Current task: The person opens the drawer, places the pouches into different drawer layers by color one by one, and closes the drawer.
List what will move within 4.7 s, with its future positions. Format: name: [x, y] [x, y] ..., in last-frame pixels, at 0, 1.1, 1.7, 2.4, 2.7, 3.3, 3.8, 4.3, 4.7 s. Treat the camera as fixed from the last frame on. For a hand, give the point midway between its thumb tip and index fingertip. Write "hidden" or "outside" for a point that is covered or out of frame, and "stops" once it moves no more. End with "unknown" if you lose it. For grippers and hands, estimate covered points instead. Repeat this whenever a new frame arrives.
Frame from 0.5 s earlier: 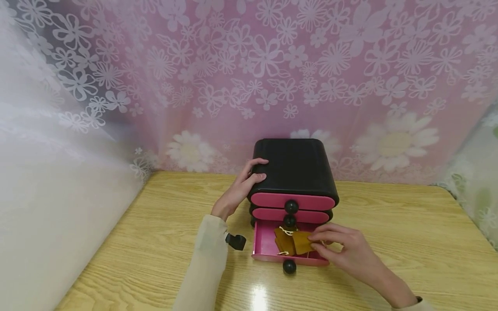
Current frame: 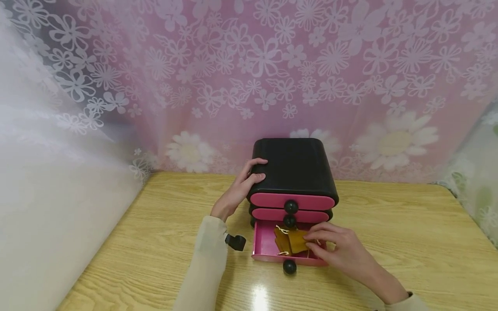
right hand: [312, 245] [307, 243] [309, 245] [306, 267] [299, 272] [293, 270] [294, 266] [294, 264] [294, 260]

